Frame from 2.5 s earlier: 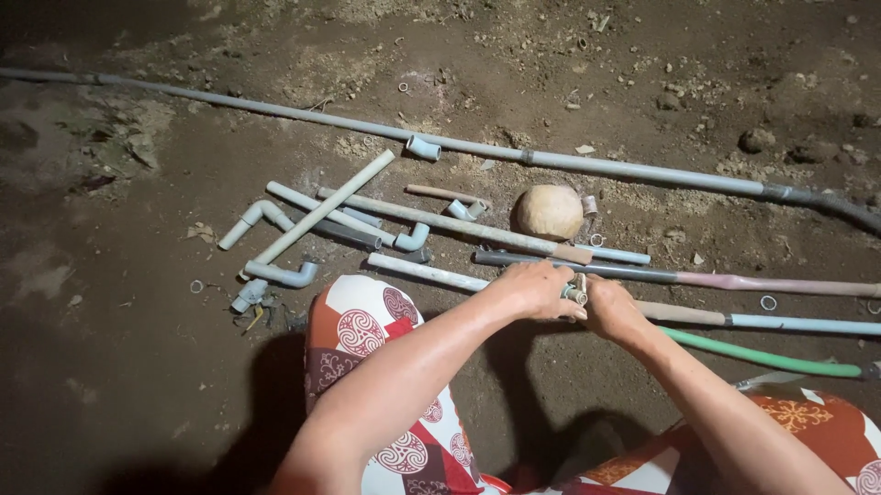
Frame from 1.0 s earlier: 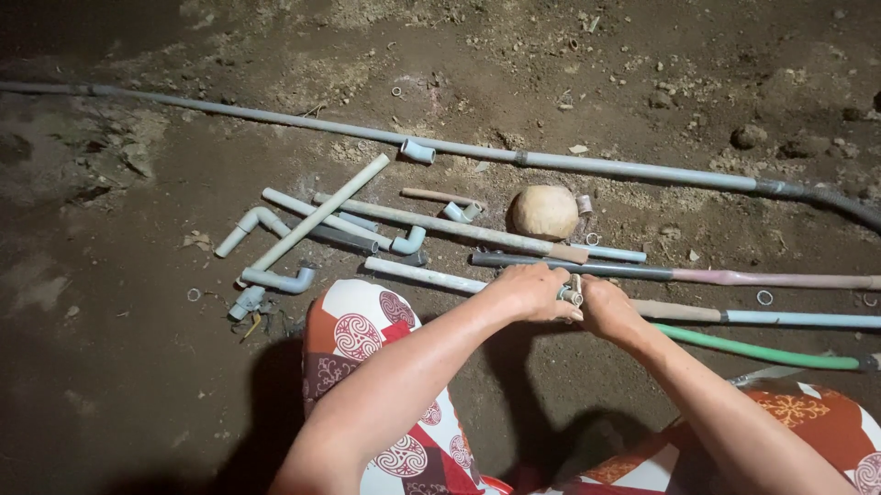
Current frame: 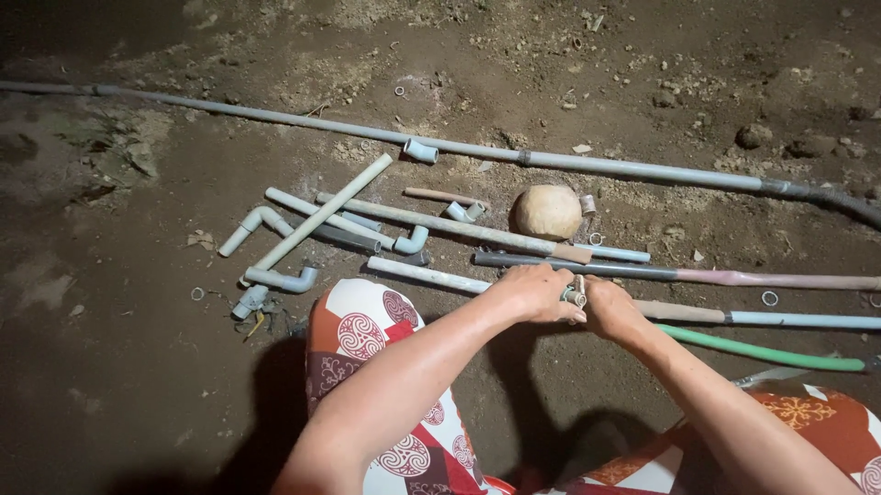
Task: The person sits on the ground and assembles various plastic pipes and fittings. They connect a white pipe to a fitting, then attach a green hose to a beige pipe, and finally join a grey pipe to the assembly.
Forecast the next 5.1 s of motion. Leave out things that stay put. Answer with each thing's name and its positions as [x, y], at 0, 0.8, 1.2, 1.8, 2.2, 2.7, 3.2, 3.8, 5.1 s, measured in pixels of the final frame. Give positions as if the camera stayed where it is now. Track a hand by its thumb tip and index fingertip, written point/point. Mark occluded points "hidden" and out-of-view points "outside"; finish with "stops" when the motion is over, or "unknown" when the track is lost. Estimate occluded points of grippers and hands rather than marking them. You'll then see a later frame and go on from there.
teal valve with beige handle: [573, 296] [573, 301] [581, 281] [513, 279] [492, 266] stops
long beige and light blue pipe: [727, 318] [728, 317] [736, 302] [756, 298] [761, 296] [755, 292] [770, 279] [750, 280] [754, 282]
left hand: [585, 313]/[565, 288] [575, 328]/[560, 291] [580, 301]/[572, 271] [505, 294]/[503, 273] [578, 297]/[582, 257] [608, 276]/[598, 262] [609, 235]/[590, 228] [604, 268]/[611, 242] [612, 260]/[612, 234]
right hand: [570, 316]/[577, 299] [563, 307]/[572, 295] [579, 295]/[593, 290] [592, 286]/[608, 275] [591, 283]/[604, 270] [596, 275]/[600, 267] [616, 262]/[637, 251] [602, 273]/[610, 261] [625, 266]/[631, 247]

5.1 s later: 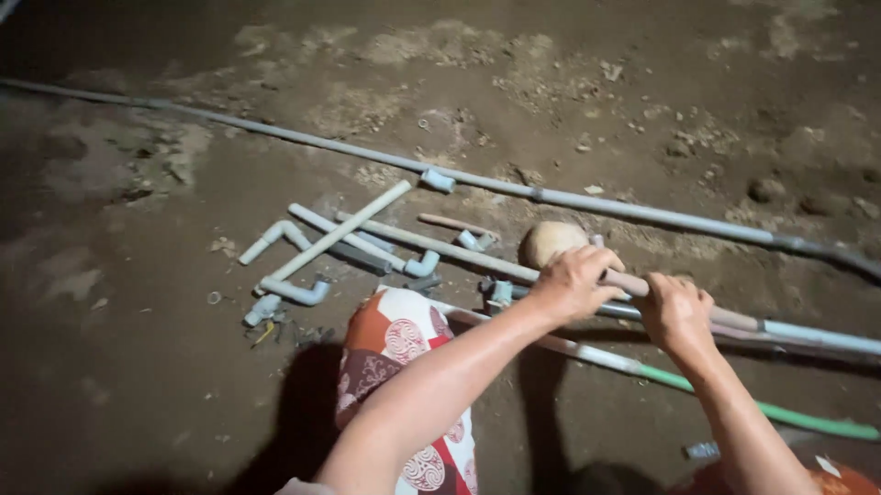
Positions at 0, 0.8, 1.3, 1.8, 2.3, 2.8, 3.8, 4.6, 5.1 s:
long beige and light blue pipe: [761, 327] [749, 333] [753, 341] [770, 331] [777, 322] [777, 323] [780, 323] [779, 324] [779, 332]
left hand: [620, 293]/[620, 268] [606, 298]/[600, 293] [611, 297]/[600, 297] [608, 290]/[601, 285] [604, 284]/[599, 277] [603, 286]/[601, 274] [602, 284]/[607, 268] [587, 285]/[586, 282] [591, 293]/[583, 291]
right hand: [634, 302]/[641, 285] [623, 304]/[632, 300] [617, 306]/[624, 307] [634, 301]/[640, 293] [655, 301]/[661, 288] [654, 300]/[661, 289] [652, 304]/[658, 289] [654, 308]/[647, 301] [639, 309]/[642, 309]

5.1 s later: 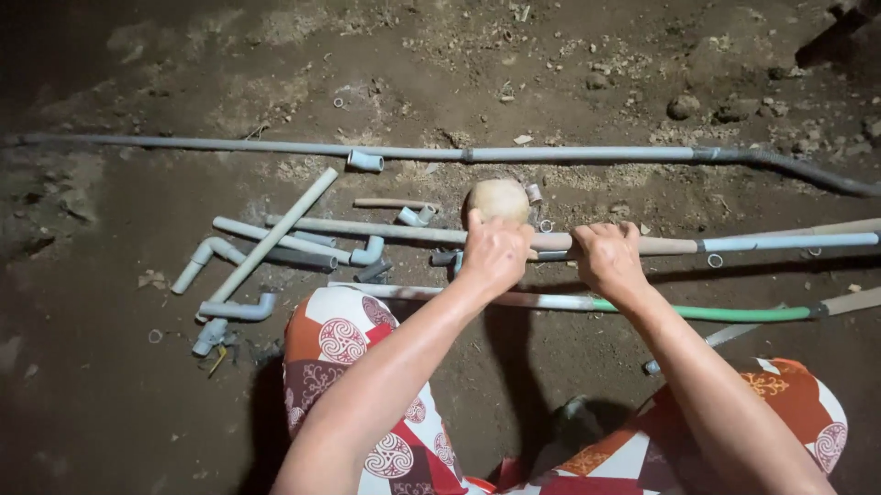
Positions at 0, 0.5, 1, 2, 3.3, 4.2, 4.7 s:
long beige and light blue pipe: [699, 246] [683, 248] [667, 254] [623, 241] [615, 288] [588, 312] [595, 303]
left hand: [525, 246]/[518, 246] [520, 255]/[518, 256] [508, 269]/[502, 264] [430, 232]/[426, 207] [428, 282]/[424, 252] [435, 304]/[422, 279] [415, 291]/[414, 272]
right hand: [575, 251]/[578, 250] [556, 268]/[558, 247] [531, 265]/[535, 263] [850, 194]/[880, 214] [848, 239]/[850, 260] [832, 276]/[840, 294] [814, 245]/[804, 276]

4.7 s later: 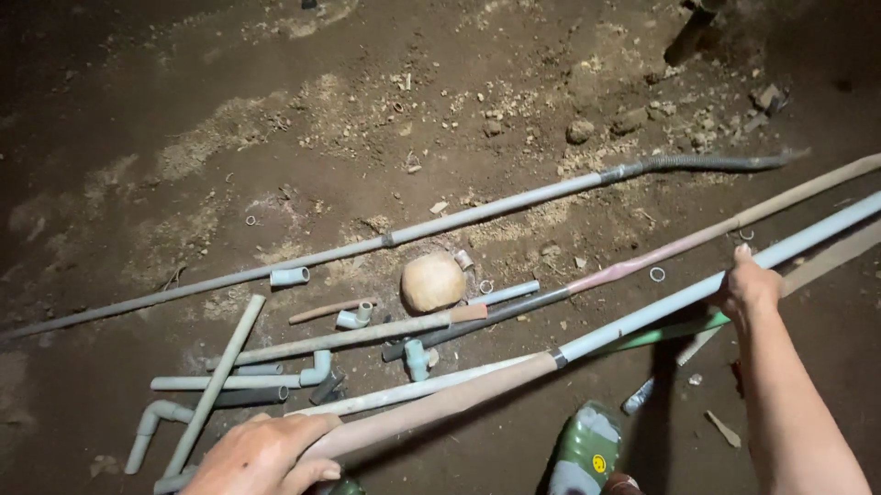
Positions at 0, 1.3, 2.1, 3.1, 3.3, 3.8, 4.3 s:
long beige and light blue pipe: [557, 357] [666, 265] [567, 297] stops
long dark grey and pink pipe: [569, 290] [569, 290] [569, 290] [576, 295] [577, 299] [570, 259] [571, 247]
left hand: [338, 467]/[335, 439] [518, 331]/[516, 312] [315, 409]/[314, 396] [305, 399]/[305, 385] [298, 400]/[297, 385] [280, 396]/[280, 385] [213, 401]/[207, 389]
right hand: [743, 242]/[746, 272] [721, 258]/[740, 257] [597, 260]/[603, 251] [554, 317]/[541, 299] [555, 323]/[544, 298] [539, 271]/[538, 264] [558, 261]/[555, 241]

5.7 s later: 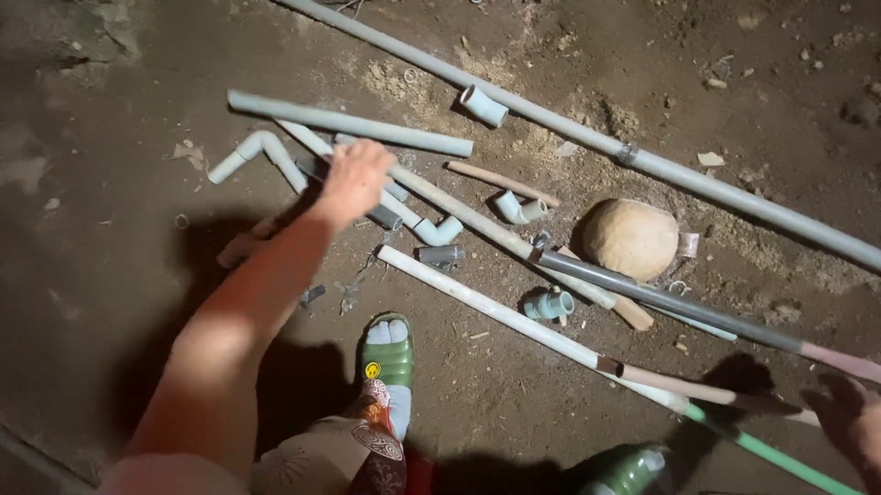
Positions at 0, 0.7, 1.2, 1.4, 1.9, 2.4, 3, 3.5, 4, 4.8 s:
long dark grey and pink pipe: [803, 348] [803, 348] [803, 348] [803, 348] [803, 348] [807, 349] outside [864, 448] outside outside
dirty grey straight pipe: [471, 219] [456, 219] [405, 177] [385, 167] [423, 159] [445, 150] stops
left hand: [373, 175]/[388, 175] [446, 213]/[458, 216] [417, 193]/[430, 191] [400, 188]/[423, 166] [420, 169]/[450, 153] [515, 239]/[534, 221] [551, 304]/[550, 280] [537, 351]/[534, 358] [698, 386]/[715, 360] [551, 289]/[551, 272]
right hand: [805, 391]/[820, 378] [804, 398]/[815, 385] [814, 412]/[825, 400] [812, 407]/[825, 396] [796, 390]/[802, 381] [775, 374]/[781, 360] [829, 356]/[859, 353] outside outside [876, 384]/outside

